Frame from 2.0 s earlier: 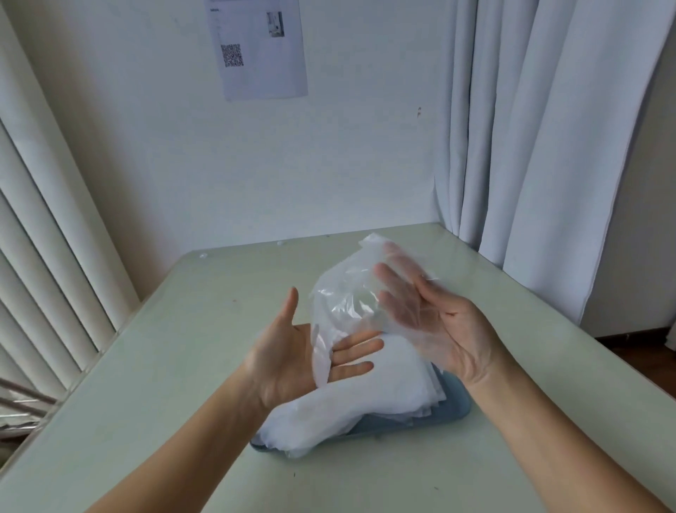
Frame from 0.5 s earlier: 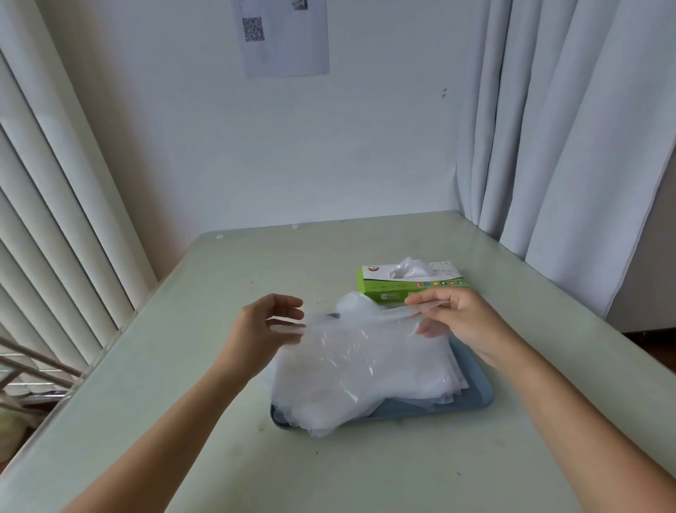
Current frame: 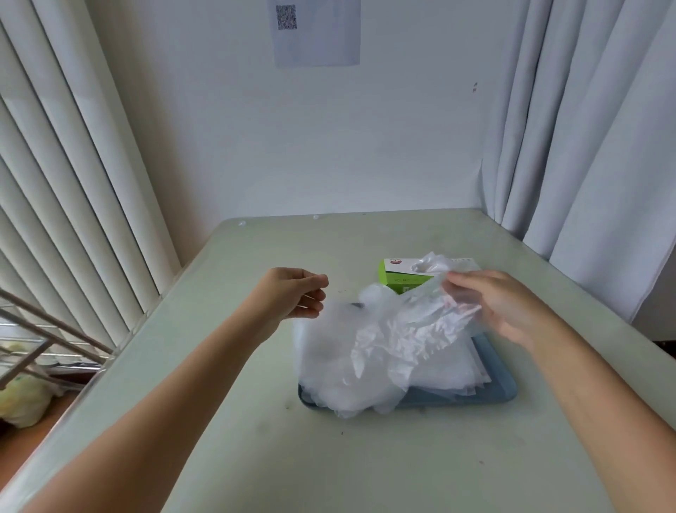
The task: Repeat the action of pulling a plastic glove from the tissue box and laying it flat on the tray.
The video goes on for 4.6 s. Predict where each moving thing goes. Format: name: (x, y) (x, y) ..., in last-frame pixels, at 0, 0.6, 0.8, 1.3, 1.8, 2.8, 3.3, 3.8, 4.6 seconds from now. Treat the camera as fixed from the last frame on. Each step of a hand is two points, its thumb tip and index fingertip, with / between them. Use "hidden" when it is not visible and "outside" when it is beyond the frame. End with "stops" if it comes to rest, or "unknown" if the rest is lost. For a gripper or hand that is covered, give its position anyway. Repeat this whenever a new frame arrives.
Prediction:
clear plastic glove: (414, 328) (453, 280) (439, 278) (380, 351) (374, 354) (384, 348) (390, 351) (390, 343) (390, 342)
left hand: (327, 278)/(327, 289) (421, 260)/(428, 255) (386, 274)/(397, 281) (330, 308)/(335, 310) (317, 314)/(317, 316) (361, 361)/(366, 361) (354, 382)/(375, 374) (357, 374)/(378, 370) (352, 381)/(394, 347)
right hand: (442, 276)/(436, 283) (425, 203)/(442, 219) (442, 212)/(457, 231) (440, 312)/(444, 325) (440, 332)/(431, 329) (391, 317)/(380, 312) (370, 336)/(370, 320) (387, 304)/(372, 280) (371, 306)/(383, 290)

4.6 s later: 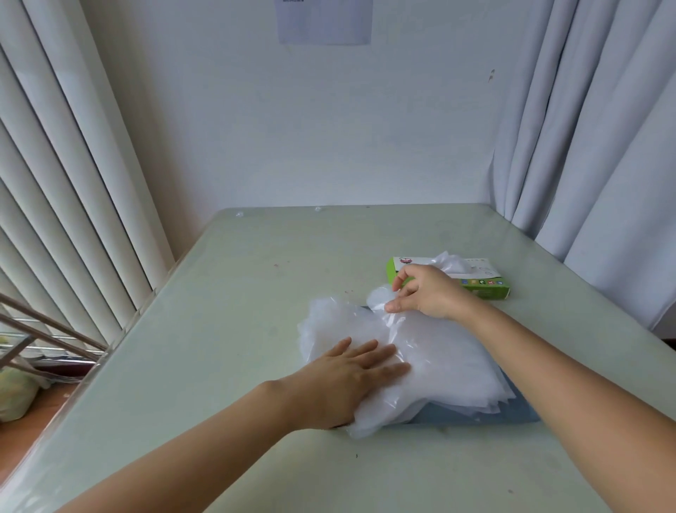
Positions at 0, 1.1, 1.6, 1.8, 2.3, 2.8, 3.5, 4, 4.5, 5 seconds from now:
clear plastic glove: (401, 349) (406, 365) stops
clear plastic glove: hidden (442, 261) (431, 264) (435, 264) (456, 254) (470, 237) (459, 252) (452, 260) (498, 253) (488, 256)
left hand: (363, 394)/(409, 358) (421, 264)/(416, 248) (425, 279)/(416, 259) (424, 279)/(414, 257) (423, 280)/(416, 258) (423, 281)/(418, 260) (414, 213)/(441, 253) (424, 246)/(425, 249) (396, 238)/(375, 217) (485, 245)/(488, 250)
right hand: (383, 311)/(396, 294) (454, 261)/(445, 239) (437, 262)/(435, 266) (437, 259)/(434, 262) (470, 237)/(467, 236) (506, 211)/(503, 208) (474, 208)/(473, 208) (487, 222)/(482, 224) (537, 194)/(533, 202) (539, 189)/(507, 212)

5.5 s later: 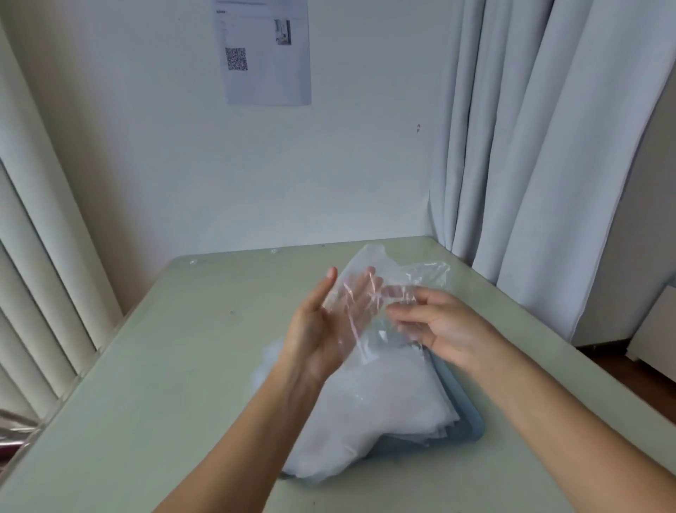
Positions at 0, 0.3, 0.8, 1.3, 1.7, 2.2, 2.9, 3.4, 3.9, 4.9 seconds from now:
clear plastic glove: (372, 307) (321, 310) (347, 404) (357, 385) (356, 391) (349, 398) (354, 404) (354, 404) (354, 404) hidden
clear plastic glove: hidden hidden (376, 296) (376, 296) (376, 296) (376, 296) (376, 296) (373, 286) (397, 334) (347, 382)
left hand: (342, 271)/(365, 272) (292, 288)/(288, 275) (285, 395)/(271, 345) (361, 395)/(354, 360) (346, 393)/(346, 363) (362, 421)/(349, 364) (349, 343)/(337, 318) (352, 322)/(362, 330) (290, 274)/(375, 298) (317, 351)/(308, 302)
right hand: (385, 314)/(377, 294) (366, 334)/(343, 308) (374, 363)/(373, 369) (365, 356)/(370, 365) (398, 383)/(407, 379) (349, 413)/(334, 361) (408, 319)/(374, 297) (380, 268)/(375, 266) (419, 322)/(415, 334) (399, 359)/(387, 370)

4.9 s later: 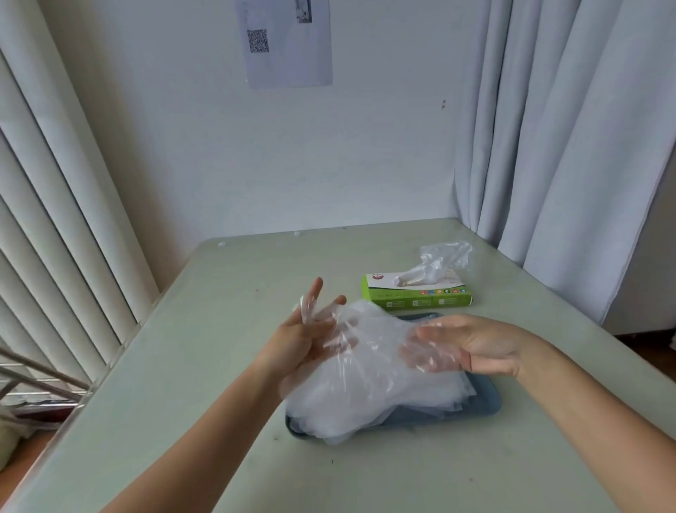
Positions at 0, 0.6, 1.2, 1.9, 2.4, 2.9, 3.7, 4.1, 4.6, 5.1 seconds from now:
clear plastic glove: (364, 354) (362, 350) (366, 354) (360, 370) (350, 361) (378, 369) (386, 377) stops
clear plastic glove: (441, 261) (441, 261) (441, 261) (441, 261) (441, 261) (441, 261) (441, 261) (444, 258) (476, 219) (481, 296)
left hand: (336, 324)/(328, 279) (398, 379)/(408, 352) (380, 394)/(395, 380) (333, 352)/(315, 363) (418, 357)/(395, 325) (370, 373)/(348, 334) (418, 309)/(409, 284) (417, 311)/(412, 287) (407, 242)/(425, 270) (464, 283)/(466, 285)
right hand: (415, 332)/(403, 344) (419, 347)/(410, 352) (375, 331)/(359, 317) (390, 397)/(372, 345) (392, 390)/(377, 340) (403, 356)/(404, 332) (469, 259)/(471, 266) (465, 236)/(469, 237) (474, 184)/(472, 189) (460, 223)/(457, 228)

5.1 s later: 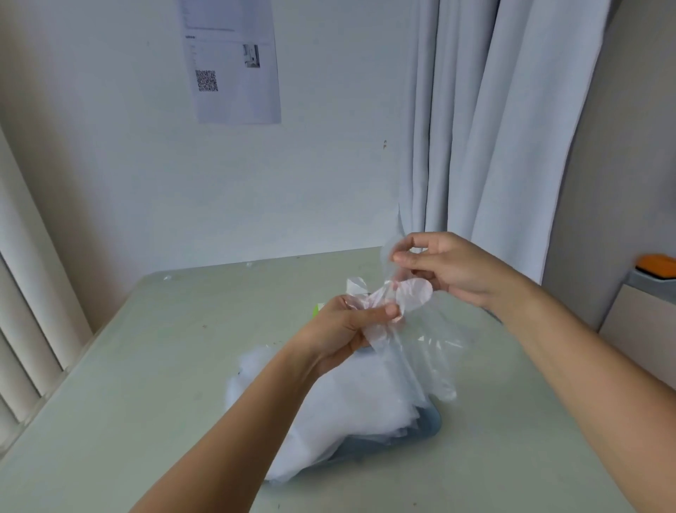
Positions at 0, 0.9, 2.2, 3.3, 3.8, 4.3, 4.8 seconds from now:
clear plastic glove: (412, 323) (296, 348) (322, 397) (341, 396) stops
left hand: (397, 311)/(401, 313) (254, 368)/(248, 360) (324, 407)/(289, 366) (360, 310)/(355, 305) (350, 303)/(347, 305) (352, 303)/(346, 303) (345, 300)/(341, 302)
right hand: (392, 256)/(390, 260) (320, 332)/(311, 324) (349, 413)/(340, 366) (362, 310)/(379, 313) (365, 297)/(372, 291) (349, 313)/(357, 288) (353, 318)/(365, 297)

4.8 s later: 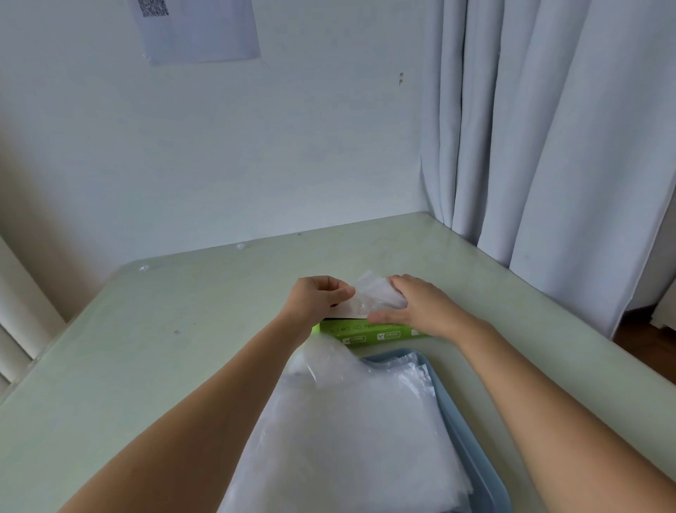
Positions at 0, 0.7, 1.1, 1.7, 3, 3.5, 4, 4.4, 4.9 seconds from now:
clear plastic glove: (370, 293) (395, 279) (366, 228) (378, 285) (344, 456) (384, 381) (394, 440) (347, 398) (321, 412)
left hand: (354, 293)/(349, 296) (393, 265)/(392, 268) (329, 191)/(338, 189) (326, 250)/(339, 254) (267, 479)/(237, 417) outside/(373, 453) (314, 465)/(265, 407) (288, 389)/(258, 303) (225, 318)/(349, 350)
right hand: (365, 318)/(382, 285) (378, 346)/(396, 294) (383, 343)/(393, 274) (393, 261)/(412, 269) (407, 380)/(382, 390) (387, 335)/(365, 345) (404, 383)/(395, 398) (339, 325)/(346, 333) (353, 310)/(345, 327)

